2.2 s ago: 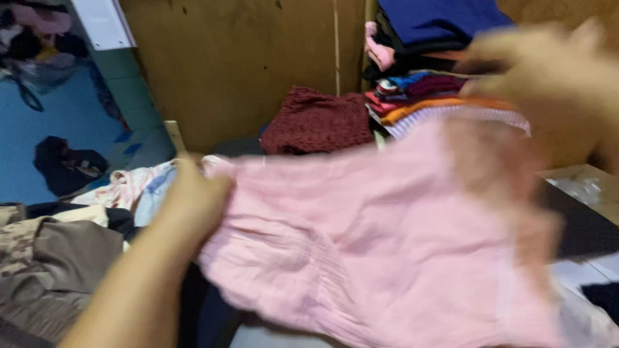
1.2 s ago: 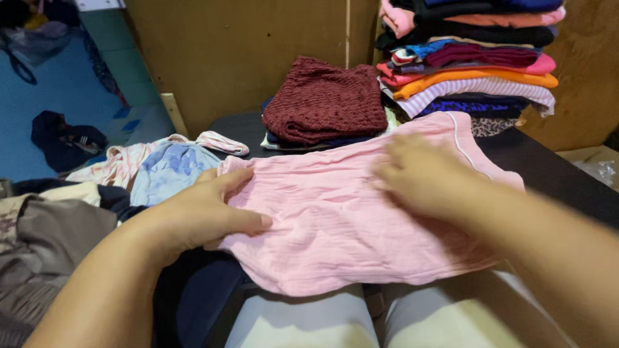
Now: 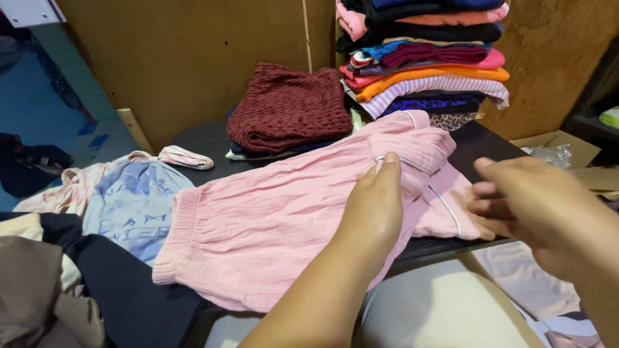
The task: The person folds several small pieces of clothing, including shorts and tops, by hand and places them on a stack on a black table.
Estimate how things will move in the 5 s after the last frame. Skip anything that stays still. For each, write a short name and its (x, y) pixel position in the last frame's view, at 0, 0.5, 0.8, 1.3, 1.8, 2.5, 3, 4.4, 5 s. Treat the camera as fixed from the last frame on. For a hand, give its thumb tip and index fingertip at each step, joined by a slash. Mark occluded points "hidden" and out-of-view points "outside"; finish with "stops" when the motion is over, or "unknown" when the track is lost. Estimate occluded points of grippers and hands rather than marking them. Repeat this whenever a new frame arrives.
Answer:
pink shorts with white piping: (309, 213) (310, 215) (329, 221) (345, 216) (349, 231) (327, 226) (340, 230) (332, 239) (334, 233)
left hand: (391, 157)/(408, 165) (438, 145)/(431, 126) (457, 271)/(453, 211) (432, 260)/(429, 226) (416, 226)/(407, 200) (442, 236)/(431, 194) (311, 198)/(281, 175) (395, 180)/(399, 159) (421, 200)/(414, 193)
right hand: (494, 166)/(495, 176) (479, 199)/(482, 165) (496, 216)/(482, 208) (507, 200)/(494, 189) (454, 144)/(445, 131) (425, 132)/(422, 104) (368, 193)/(378, 165) (493, 149)/(470, 130) (486, 155)/(490, 172)

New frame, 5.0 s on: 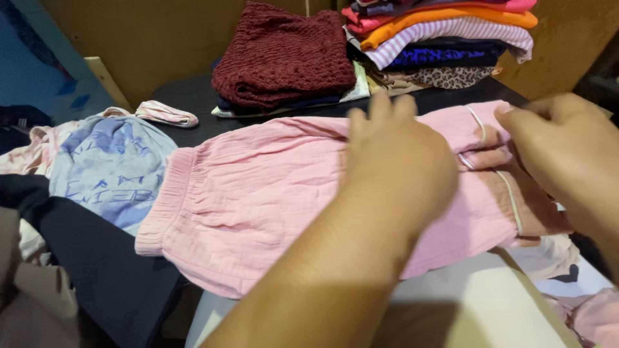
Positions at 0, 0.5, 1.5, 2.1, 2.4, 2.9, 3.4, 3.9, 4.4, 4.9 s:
pink shorts with white piping: (329, 198) (374, 176) (322, 182) (317, 187) (306, 167) (334, 153) (336, 147) (333, 151) (330, 145) (333, 160)
left hand: (428, 164)/(420, 157) (509, 157)/(460, 105) (287, 129)/(306, 129) (268, 189)/(273, 140) (363, 197)/(345, 143) (299, 173)/(311, 127) (299, 190)/(280, 165) (309, 205)/(270, 180) (288, 139)/(276, 143) (241, 170)/(223, 189)
right hand: (507, 114)/(508, 135) (500, 75)/(501, 91) (312, 162)/(321, 121) (314, 149)/(329, 125) (328, 215)/(325, 127) (367, 166)/(368, 125) (354, 161)/(366, 121) (352, 163)/(365, 123) (350, 165)/(365, 124) (360, 194)/(363, 136)

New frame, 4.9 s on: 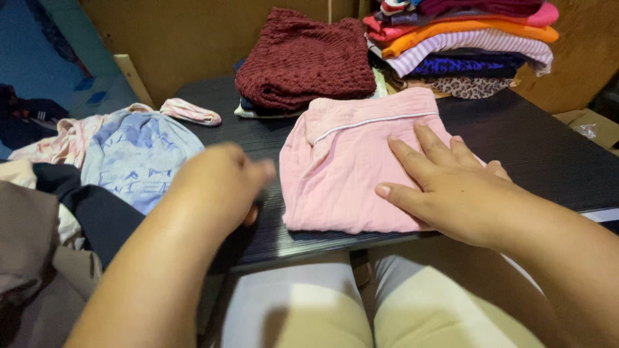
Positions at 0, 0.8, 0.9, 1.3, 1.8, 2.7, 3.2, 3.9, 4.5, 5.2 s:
pink shorts with white piping: (363, 164) (365, 165) (363, 164) (372, 162) (372, 162) (378, 174) (372, 186) (306, 106) stops
maroon knit top: (306, 59) (306, 59) (306, 59) (306, 59) (306, 59) (306, 59) (306, 59) (306, 59) (270, 47) (349, 13)
left hand: (268, 170)/(249, 189) (311, 130)/(289, 140) (316, 129)/(289, 132) (365, 149)/(349, 117) (379, 182)/(348, 135) (322, 140)/(300, 132) (311, 145)/(283, 138) (274, 60)/(278, 78) (265, 39)/(247, 85) outside
right hand: (386, 199)/(389, 142) (383, 193)/(395, 139) (384, 193)/(396, 140) (371, 147)/(371, 113) (373, 163)/(377, 117) (420, 129)/(435, 96) (409, 150)/(425, 115) (345, 84)/(360, 84) (322, 37)/(316, 44) outside/(378, 20)

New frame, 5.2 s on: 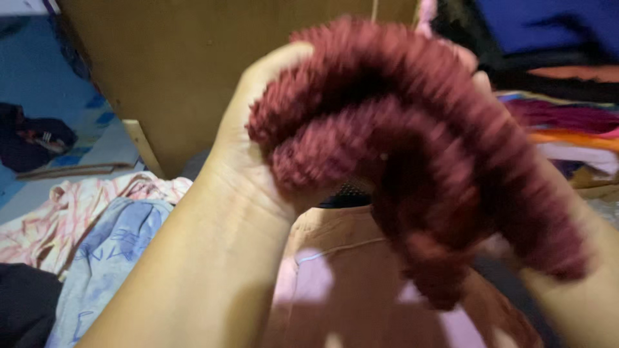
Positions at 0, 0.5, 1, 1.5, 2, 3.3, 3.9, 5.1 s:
pink shorts with white piping: (358, 285) (358, 285) (358, 285) (358, 285) (358, 285) (358, 285) (358, 285) (312, 157)
maroon knit top: (406, 135) outside outside outside outside (538, 51) (569, 18) hidden
left hand: (302, 40)/(338, 40) (531, 130)/outside outside outside outside/(560, 104) outside (478, 13)/outside (270, 115)/(247, 102)
right hand: (463, 107)/(427, 120) outside outside outside outside outside (550, 190)/(598, 108) (329, 125)/(360, 128)

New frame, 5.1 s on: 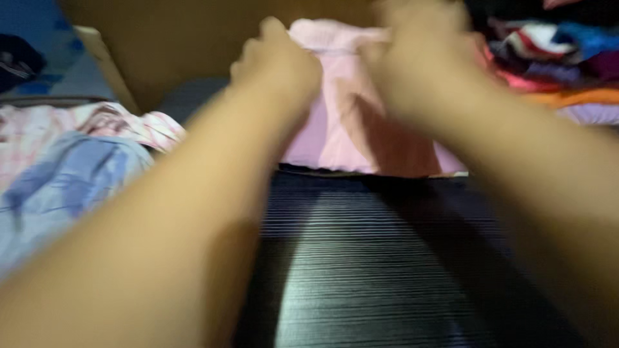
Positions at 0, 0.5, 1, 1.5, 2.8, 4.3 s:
pink shorts with white piping: (358, 106) (365, 120) (367, 106) (372, 124) stops
cream undershorts with lace trim: hidden hidden hidden hidden outside (396, 200)
left hand: (302, 50)/(272, 32) (300, 93)/(285, 75) (296, 97)/(283, 80) (230, 132)/(186, 116) outside (363, 136)/(409, 92)
right hand: (376, 70)/(409, 80) (337, 117)/(358, 65) (347, 127)/(369, 86) (333, 181)/(346, 132) (329, 182)/(347, 144) (541, 160)/(508, 130)

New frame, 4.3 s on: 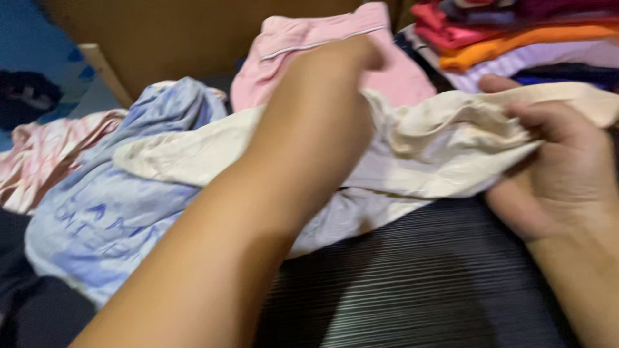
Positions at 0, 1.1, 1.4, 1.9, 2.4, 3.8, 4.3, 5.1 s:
cream undershorts with lace trim: (387, 155) (521, 68) (489, 54) (493, 43) outside hidden outside (548, 139)
left hand: (348, 94)/(383, 47) outside outside outside unknown
right hand: (517, 97)/(486, 77) outside outside outside outside unknown

